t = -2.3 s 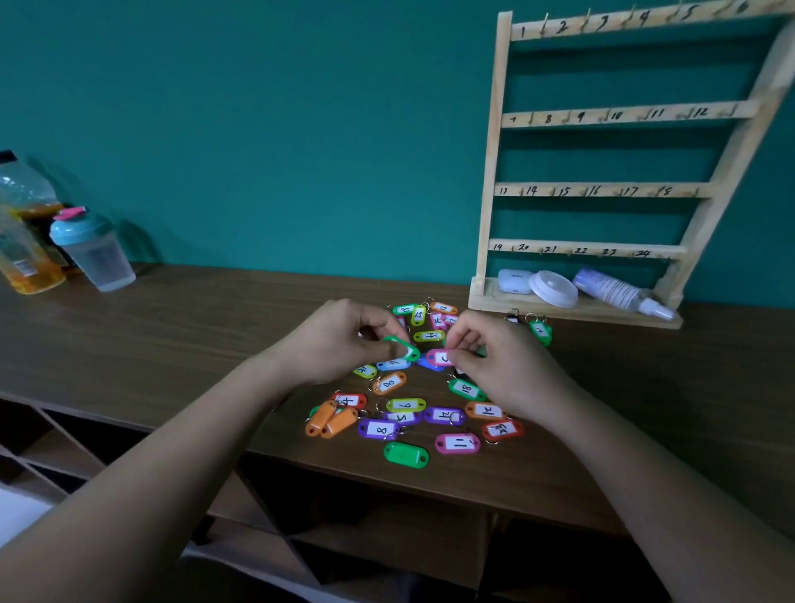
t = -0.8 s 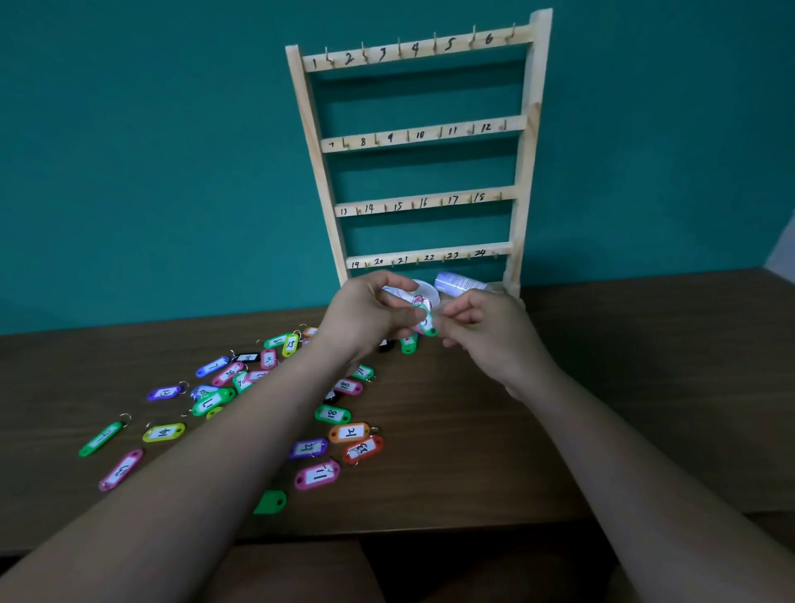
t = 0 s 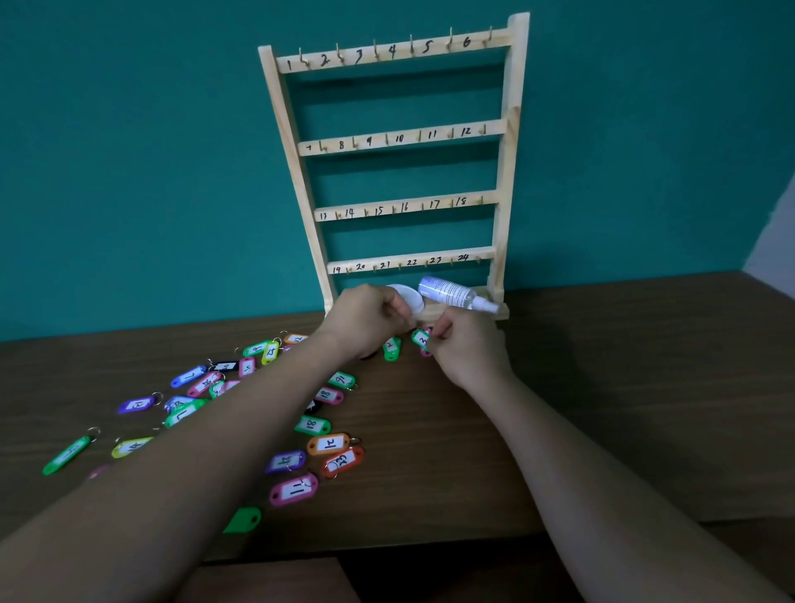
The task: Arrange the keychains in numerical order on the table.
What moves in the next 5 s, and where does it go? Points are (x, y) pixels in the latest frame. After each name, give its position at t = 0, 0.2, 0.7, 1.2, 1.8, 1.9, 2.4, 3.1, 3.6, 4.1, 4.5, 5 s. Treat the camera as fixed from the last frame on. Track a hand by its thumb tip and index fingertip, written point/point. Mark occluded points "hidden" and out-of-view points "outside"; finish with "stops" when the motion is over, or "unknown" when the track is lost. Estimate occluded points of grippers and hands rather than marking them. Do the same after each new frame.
dark blue key tag: (268, 405) (268, 405) (268, 405) (268, 405) (268, 405) (268, 405) (268, 405) (259, 406) (245, 410) (213, 428) stops
orange key tag numbered 4: (117, 513) (117, 513) (117, 513) (117, 513) (117, 513) (117, 513) (109, 511) (96, 508) (97, 492) (92, 490) (74, 499) (54, 504)
left hand: (412, 320)/(405, 320) (384, 326)/(384, 328) (279, 400)/(287, 398) (234, 424)/(240, 421) (243, 426)/(247, 419) (232, 423)/(239, 415) (154, 442)/(160, 433) (134, 510)/(131, 486) (109, 497)/(116, 490) (110, 489)/(106, 476) (110, 494)/(107, 485) (107, 499)/(110, 484)
right hand: (425, 340)/(432, 340) (422, 338)/(429, 337) (407, 346)/(424, 332) (407, 338)/(421, 330) (398, 331)/(413, 330) (386, 337)/(397, 339) (278, 385)/(289, 382) (269, 398)/(272, 394) (273, 401)/(267, 398) (280, 393)/(263, 389) (190, 460)/(195, 454) (134, 509)/(149, 492)

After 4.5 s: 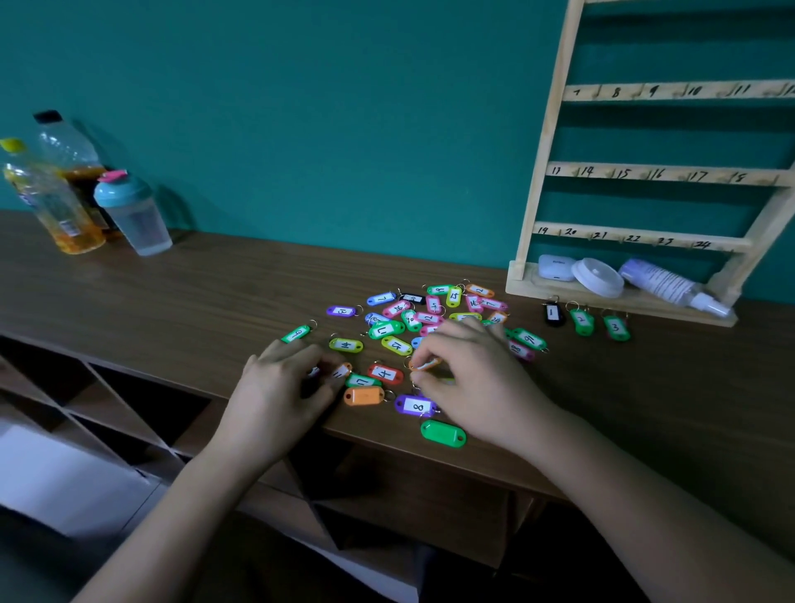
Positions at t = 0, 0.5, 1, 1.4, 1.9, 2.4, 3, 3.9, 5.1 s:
orange key tag numbered 4: (340, 372) (328, 372) hidden hidden hidden hidden hidden hidden (393, 375)
orange key tag: (364, 395) (367, 394) (371, 390) (372, 402) (386, 388) stops
red key tag numbered 4: (385, 373) (385, 373) (385, 373) (385, 373) (385, 373) (385, 373) (391, 380) (437, 364) (457, 349)
left hand: (342, 377)/(339, 370) (337, 380)/(343, 369) (343, 391)/(352, 376) (346, 388)/(352, 375) (378, 413)/(372, 399) (377, 407)/(375, 388) (384, 378)/(391, 366) (425, 368)/(422, 360) (410, 361)/(399, 353)
right hand: (412, 370)/(415, 367) (365, 396)/(374, 386) (372, 390)/(377, 374) (387, 400)/(383, 390) (447, 409)/(462, 399) (445, 431)/(453, 414) (453, 427)/(462, 412) (432, 373)/(435, 373) (470, 352)/(469, 351)

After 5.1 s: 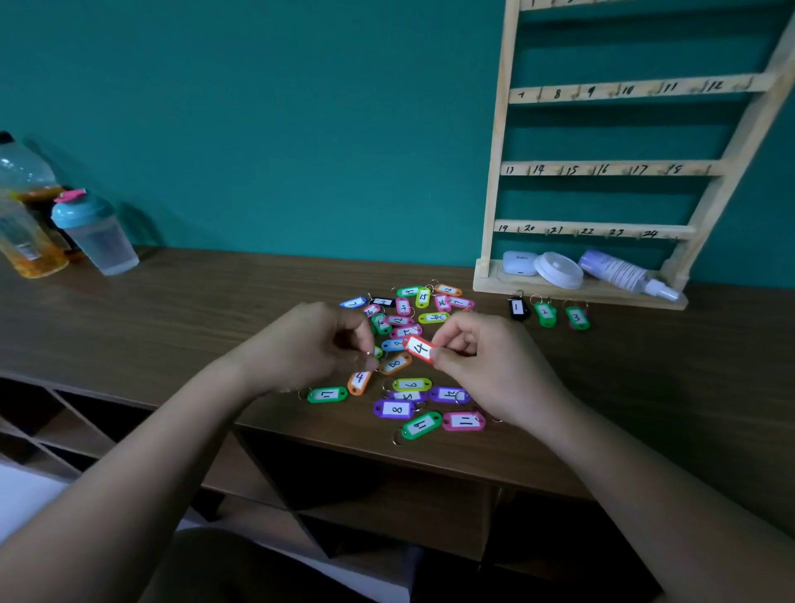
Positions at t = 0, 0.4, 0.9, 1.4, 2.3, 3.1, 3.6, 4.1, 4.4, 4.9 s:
orange key tag numbered 4: (360, 379) (448, 333) (542, 319) (615, 317) stops
red key tag numbered 4: (421, 349) (457, 319) hidden hidden hidden hidden hidden hidden hidden hidden
yellow key tag numbered 6: (411, 384) (411, 384) (411, 384) (411, 384) (411, 384) (411, 384) (410, 385) (421, 370) stops
left hand: (376, 364)/(365, 357) (440, 322)/(426, 314) (548, 301)/(531, 296) (618, 299)/(617, 298) (605, 288)/(616, 285) (440, 337)/(447, 329) (357, 353)/(370, 342) (404, 387)/(397, 381) (407, 394)/(395, 386) (397, 381)/(390, 380)
right hand: (434, 351)/(434, 350) (470, 333)/(468, 334) (554, 315)/(557, 319) (624, 310)/(623, 313) (631, 304)/(632, 307) (514, 340)/(515, 344) (433, 387)/(421, 380) (436, 377)/(432, 372) (434, 377)/(435, 384) (428, 374)/(426, 374)

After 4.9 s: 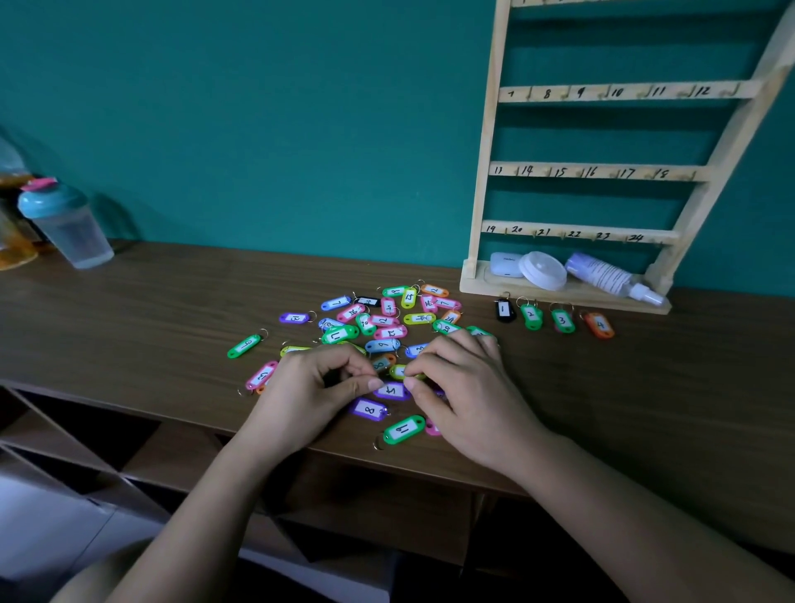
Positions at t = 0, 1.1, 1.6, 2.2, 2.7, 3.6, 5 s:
purple key tag numbered 5: (390, 390) (450, 331) (474, 323) (520, 319) (553, 323) (584, 326) (554, 337)
pink key tag numbered 5: (388, 306) (390, 305) (393, 300) (481, 305) (558, 305) (575, 314) (635, 327)
left hand: (379, 384)/(372, 382) (384, 300)/(397, 295) (403, 297)/(398, 295) (486, 281)/(474, 284) (543, 292)/(529, 295) (564, 306)/(553, 297) (543, 332)/(535, 322)
right hand: (412, 377)/(410, 376) (450, 337)/(448, 337) (471, 326)/(468, 327) (512, 303)/(527, 321) (557, 314)/(551, 311) (588, 313)/(579, 310) (647, 313)/(638, 305)

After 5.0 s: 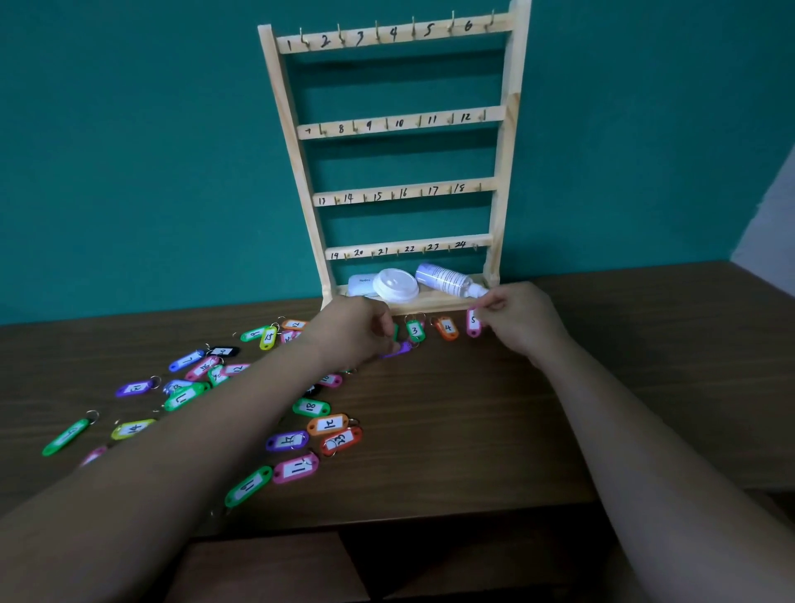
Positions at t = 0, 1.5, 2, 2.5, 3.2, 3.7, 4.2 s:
purple key tag numbered 5: (399, 349) (445, 314) (478, 317) (467, 326) stops
left hand: (394, 346)/(385, 338) (430, 353)/(440, 353) (451, 392)/(455, 388) (443, 398)/(448, 392) (274, 412)/(287, 389) (216, 399)/(247, 378) (178, 453)/(183, 435)
right hand: (480, 309)/(473, 303) (451, 315)/(450, 305) (482, 310)/(481, 302) (470, 311)/(472, 309) (346, 373)/(315, 366) (338, 385)/(313, 376) (310, 414)/(290, 416)

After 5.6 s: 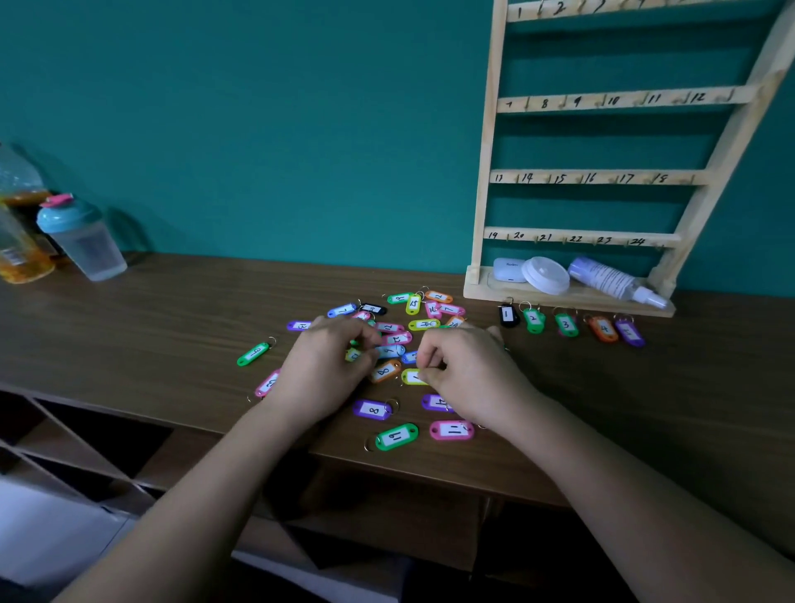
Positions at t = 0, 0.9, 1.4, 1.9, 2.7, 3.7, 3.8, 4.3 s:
yellow key tag numbered 6: (415, 377) (454, 347) (457, 344) (460, 331) (524, 346) (522, 340) (523, 340) hidden
light blue key tag numbered 6: (389, 352) (391, 350) (403, 346) (442, 333) (516, 339) (510, 345) (512, 345) (519, 330)
left hand: (373, 354)/(379, 348) (388, 353)/(408, 346) (409, 331)/(402, 328) (445, 312)/(435, 309) (515, 328)/(511, 307) (509, 330)/(505, 328) (512, 330)/(505, 329) (524, 313)/(515, 310)
right hand: (422, 363)/(420, 364) (458, 345)/(461, 334) (462, 343)/(465, 332) (465, 332)/(470, 322) (522, 333)/(524, 325) (527, 346)/(527, 338) (524, 345)/(526, 336) (528, 336)/(529, 320)

